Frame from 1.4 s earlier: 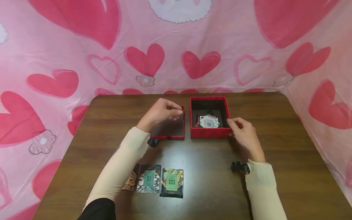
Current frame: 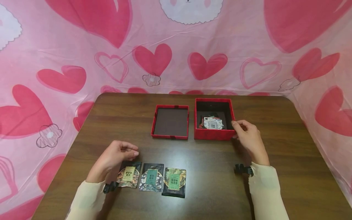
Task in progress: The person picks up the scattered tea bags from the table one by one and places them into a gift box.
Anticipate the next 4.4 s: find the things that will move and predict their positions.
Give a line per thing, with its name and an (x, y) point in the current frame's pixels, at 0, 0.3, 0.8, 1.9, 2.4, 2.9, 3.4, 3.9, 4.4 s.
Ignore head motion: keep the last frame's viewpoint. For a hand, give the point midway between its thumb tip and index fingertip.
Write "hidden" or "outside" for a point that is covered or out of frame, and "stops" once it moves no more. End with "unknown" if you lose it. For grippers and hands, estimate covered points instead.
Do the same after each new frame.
tea bag with yellow label: (129, 175) (129, 175) (129, 174) (132, 166) (129, 158) (143, 143) (161, 126) (178, 117) (199, 112)
left hand: (137, 154) (131, 160) (124, 165) (121, 158) (120, 148) (135, 133) (153, 117) (170, 107) (192, 102)

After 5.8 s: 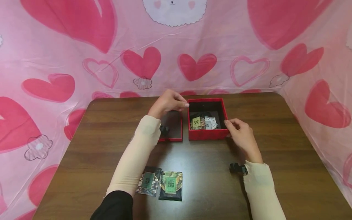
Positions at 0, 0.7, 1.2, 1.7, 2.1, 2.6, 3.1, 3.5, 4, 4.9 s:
tea bag with teal label: (149, 182) (149, 182) (149, 182) (149, 182) (149, 182) (149, 182) (147, 181) (147, 180) (145, 176) (151, 160)
left hand: (189, 105) (177, 114) (166, 126) (154, 145) (147, 160) (142, 168) (143, 172) (142, 172) (139, 169) (143, 151)

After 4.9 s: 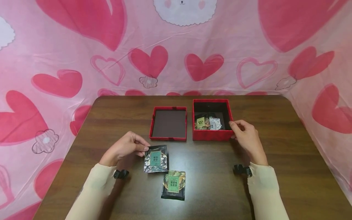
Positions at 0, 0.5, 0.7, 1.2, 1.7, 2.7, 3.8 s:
tea bag with teal label: (156, 159) (169, 143) (174, 137) (185, 128) (195, 118) (202, 120) (202, 120)
left hand: (148, 150) (161, 135) (166, 129) (177, 119) (188, 110) (199, 103) (183, 124)

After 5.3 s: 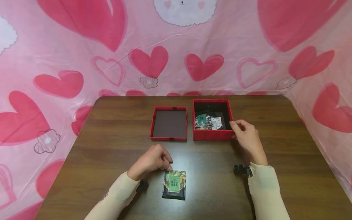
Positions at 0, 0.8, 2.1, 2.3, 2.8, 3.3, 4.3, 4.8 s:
tea bag with green label: (174, 185) (175, 184) (177, 181) (176, 181) (180, 172) (184, 163) (194, 142) (197, 134)
left hand: (171, 168) (168, 176) (169, 172) (169, 170) (174, 162) (178, 153) (188, 133) (192, 124)

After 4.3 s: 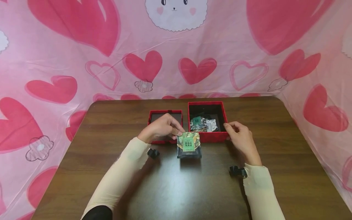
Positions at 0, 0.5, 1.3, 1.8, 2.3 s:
tea bag with green label: (189, 145) (192, 136) (196, 125) (199, 120) (202, 117)
left hand: (183, 135) (187, 127) (191, 116) (193, 110) (197, 107)

